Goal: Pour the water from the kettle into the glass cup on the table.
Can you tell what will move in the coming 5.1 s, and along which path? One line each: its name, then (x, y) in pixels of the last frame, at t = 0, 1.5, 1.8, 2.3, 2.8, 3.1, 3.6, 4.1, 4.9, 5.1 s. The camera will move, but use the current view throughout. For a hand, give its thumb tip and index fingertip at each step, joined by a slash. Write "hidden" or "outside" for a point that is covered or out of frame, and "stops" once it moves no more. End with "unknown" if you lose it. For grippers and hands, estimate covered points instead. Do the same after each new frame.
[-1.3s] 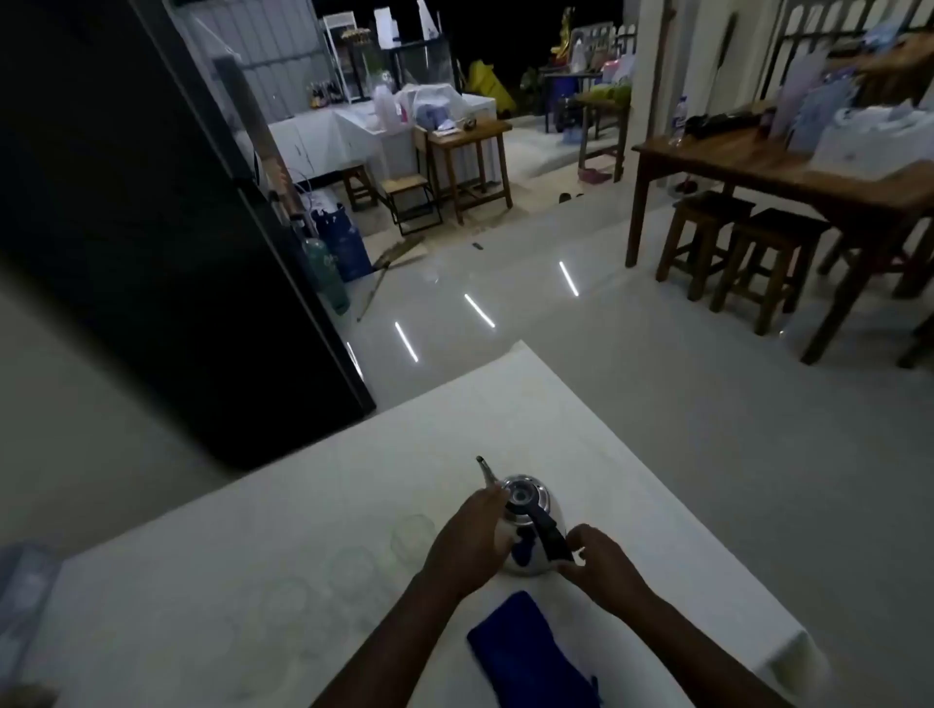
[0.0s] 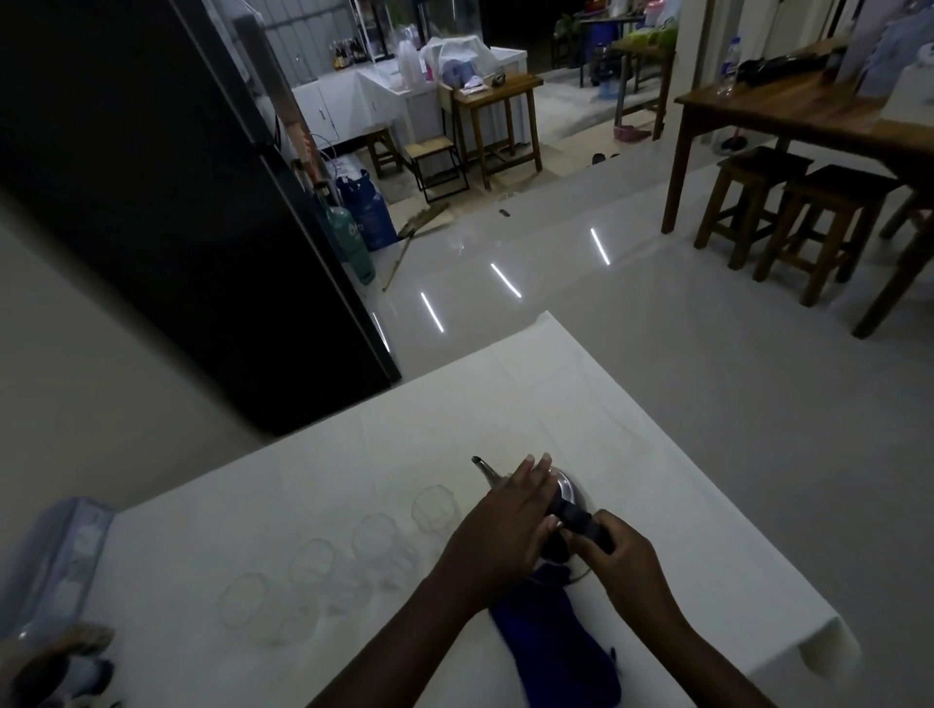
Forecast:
steel kettle with black handle: (553, 526) outside stops
left hand: (552, 512)/(555, 467) (224, 666)/(242, 605) (231, 662)/(245, 602) (221, 672)/(249, 600) (230, 663)/(248, 598) (227, 661)/(247, 596) (221, 663)/(253, 595) (216, 665)/(251, 594) stops
right hand: (568, 534)/(586, 551) (238, 703)/outside (241, 698)/(258, 706) (242, 693)/(248, 697) (242, 686)/(254, 687) (241, 683)/(247, 688) (246, 678)/(257, 675) (247, 679)/(263, 670) (245, 679)/(255, 678) (240, 681)/(249, 681)

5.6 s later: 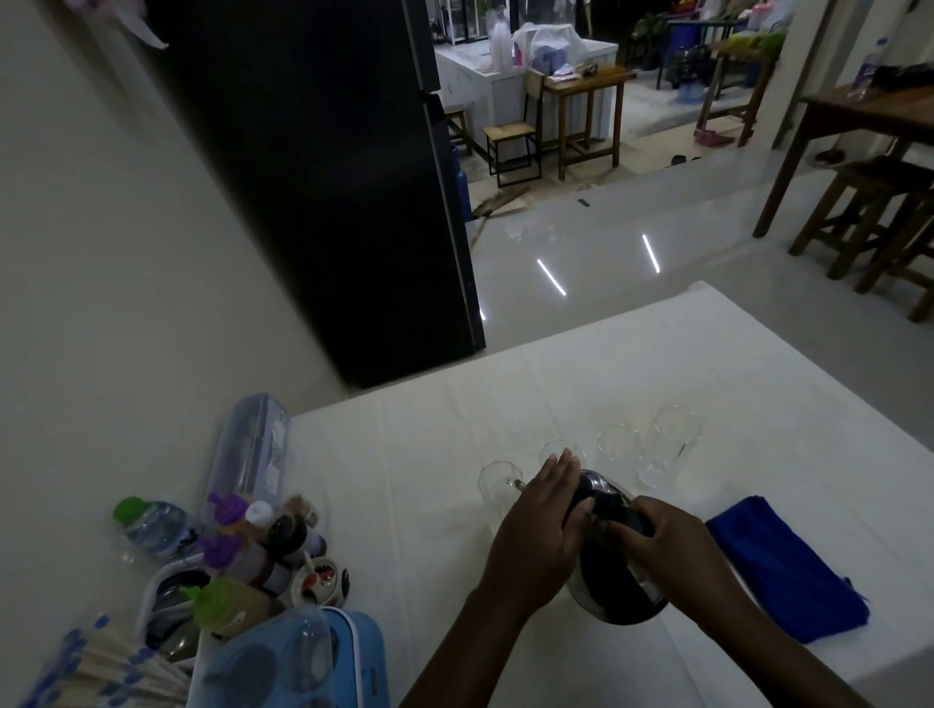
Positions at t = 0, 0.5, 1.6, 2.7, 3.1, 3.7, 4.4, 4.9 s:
steel kettle with black handle: (610, 547) (603, 553) (693, 516) (691, 520) (692, 518) (692, 515) stops
left hand: (589, 498)/(576, 453) (604, 512)/(591, 463) (687, 470)/(661, 427) (674, 470)/(650, 431) (671, 467)/(649, 428) (670, 465)/(646, 427) stops
right hand: (600, 519)/(610, 519) (609, 545)/(623, 556) (690, 496)/(708, 512) (681, 493)/(687, 489) (681, 491)/(688, 489) (681, 486)/(690, 487) (680, 483)/(682, 475) (676, 482)/(678, 474)

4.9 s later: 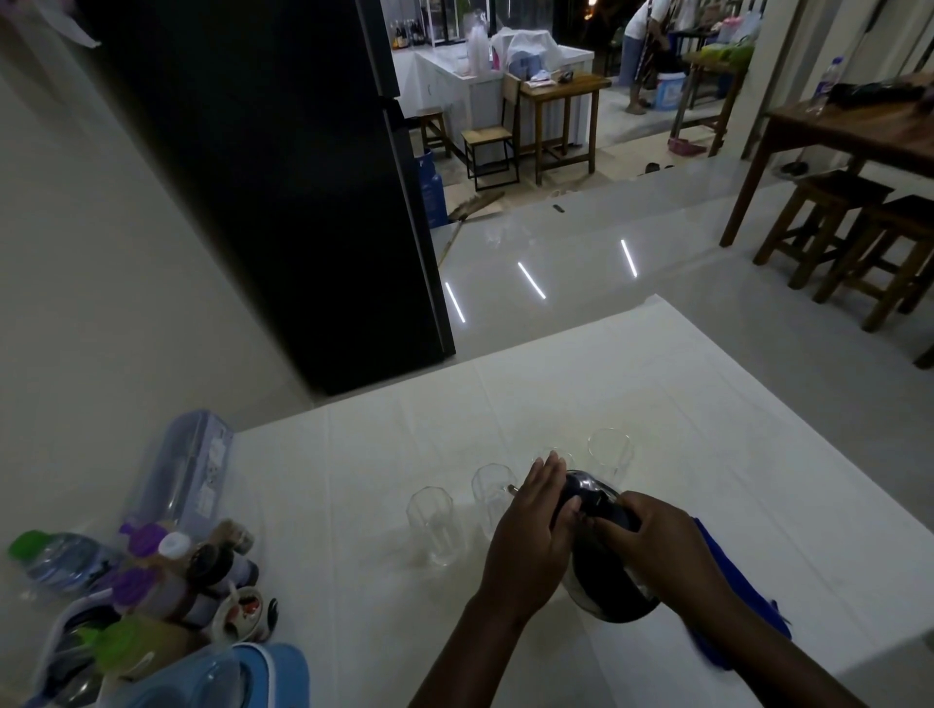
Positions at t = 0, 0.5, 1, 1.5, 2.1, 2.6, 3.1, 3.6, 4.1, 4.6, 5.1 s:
steel kettle with black handle: (601, 546) (602, 543) (603, 543) (597, 554) (656, 529) (689, 514) (690, 511) stops
left hand: (578, 497)/(564, 453) (577, 491)/(561, 450) (574, 490)/(559, 450) (588, 503)/(573, 460) (652, 484)/(633, 441) (669, 472)/(640, 431) stops
right hand: (590, 516)/(595, 507) (588, 511)/(592, 502) (585, 509)/(595, 505) (594, 529)/(604, 541) (656, 514)/(672, 532) (671, 489)/(691, 500) (671, 486)/(691, 497) (671, 484)/(691, 496) (673, 487)/(694, 494) (675, 484)/(694, 492) (670, 479)/(692, 487)

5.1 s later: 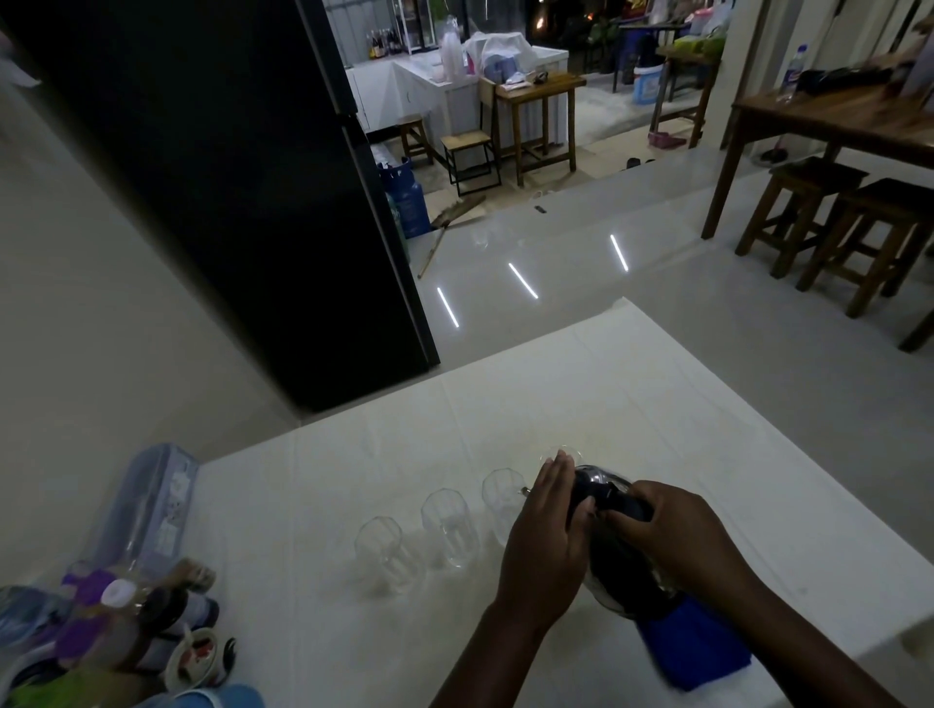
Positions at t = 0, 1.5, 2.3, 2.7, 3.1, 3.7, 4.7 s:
steel kettle with black handle: (623, 542) (618, 539) (673, 519) (708, 499) (713, 481) (703, 470) (699, 467)
left hand: (591, 498)/(571, 452) (588, 495)/(568, 450) (660, 479)/(636, 434) (683, 461)/(653, 420) (679, 449)/(640, 413) (663, 441)/(631, 408) (661, 441)/(627, 407)
right hand: (597, 507)/(613, 517) (596, 507)/(611, 518) (670, 501)/(684, 514) (696, 478)/(709, 487) (687, 461)/(711, 465) (675, 450)/(693, 450) (673, 443)/(680, 446)

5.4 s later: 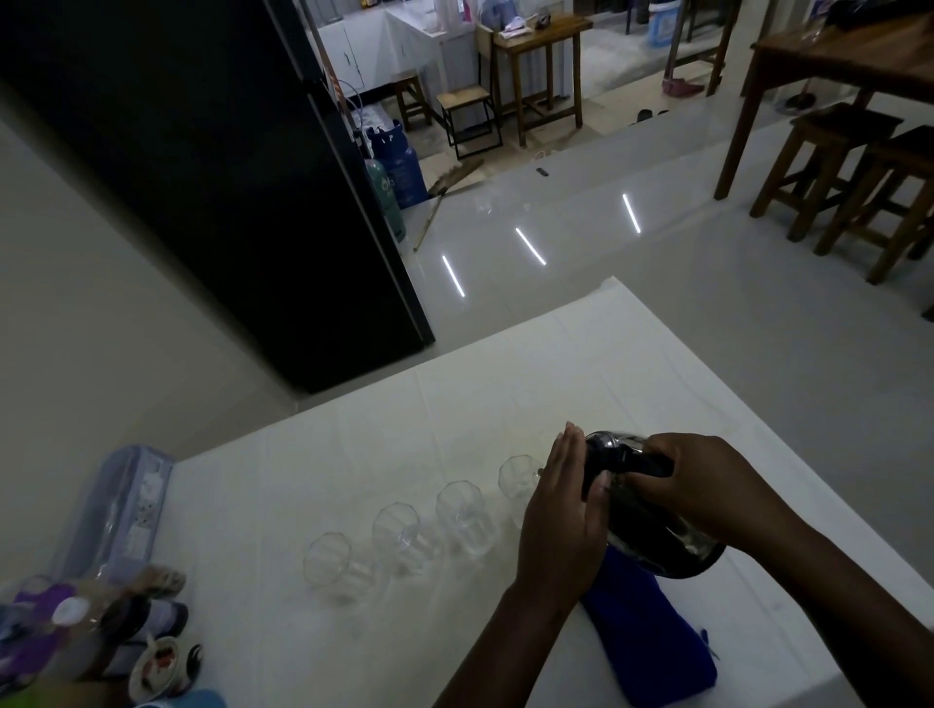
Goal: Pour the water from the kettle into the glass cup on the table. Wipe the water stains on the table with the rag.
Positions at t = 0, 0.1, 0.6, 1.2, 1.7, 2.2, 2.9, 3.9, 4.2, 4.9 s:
steel kettle with black handle: (651, 504) (650, 503) (647, 504) (646, 508) (642, 514) (647, 509) (625, 472) stops
blue rag: (648, 631) (648, 631) (648, 631) (648, 631) (648, 631) (648, 631) (648, 631) (633, 622) (637, 616) (604, 600)
left hand: (604, 472)/(577, 425) (604, 472)/(576, 426) (597, 474)/(572, 426) (596, 477)/(571, 428) (607, 482)/(582, 432) (643, 476)/(628, 427) (619, 473)/(629, 427) (588, 593)/(583, 562) (523, 659)/(518, 625) (454, 671)/(453, 639)
right hand: (621, 474)/(629, 473) (620, 474)/(631, 476) (613, 472)/(621, 472) (611, 478)/(621, 478) (623, 492)/(643, 502) (655, 496)/(674, 515) (651, 483)/(652, 495) (628, 626)/(628, 574) (603, 641)/(605, 584) (565, 604)/(556, 568)

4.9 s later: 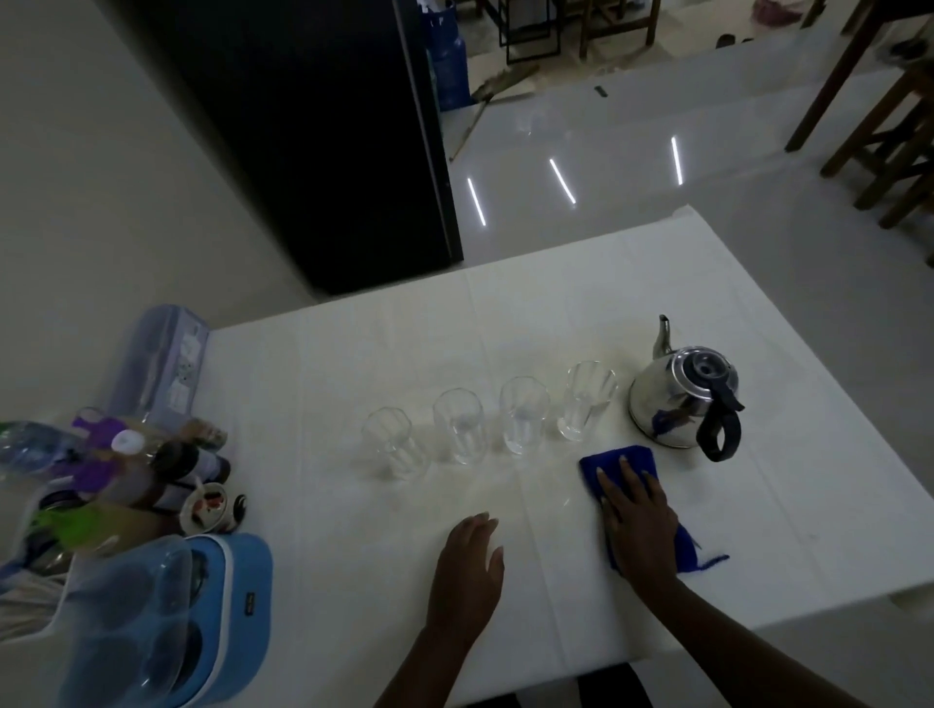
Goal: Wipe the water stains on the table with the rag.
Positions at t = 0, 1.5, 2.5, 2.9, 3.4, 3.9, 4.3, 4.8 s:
blue rag: (636, 511) (596, 525) (574, 528) (524, 544) (491, 545) (464, 542) (440, 573) (429, 572)
left hand: (498, 547)/(495, 522) (466, 556)/(464, 526) (434, 553)/(428, 523) (382, 570)/(373, 538) (365, 572)/(359, 541) (343, 573)/(336, 544) (335, 572)/(330, 544) (330, 565)/(324, 538)
right hand: (606, 507)/(601, 475) (581, 543)/(557, 501) (556, 542)/(549, 497) (519, 574)/(490, 523) (477, 565)/(456, 524) (456, 561)/(424, 519) (433, 594)/(393, 562) (411, 584)/(385, 559)

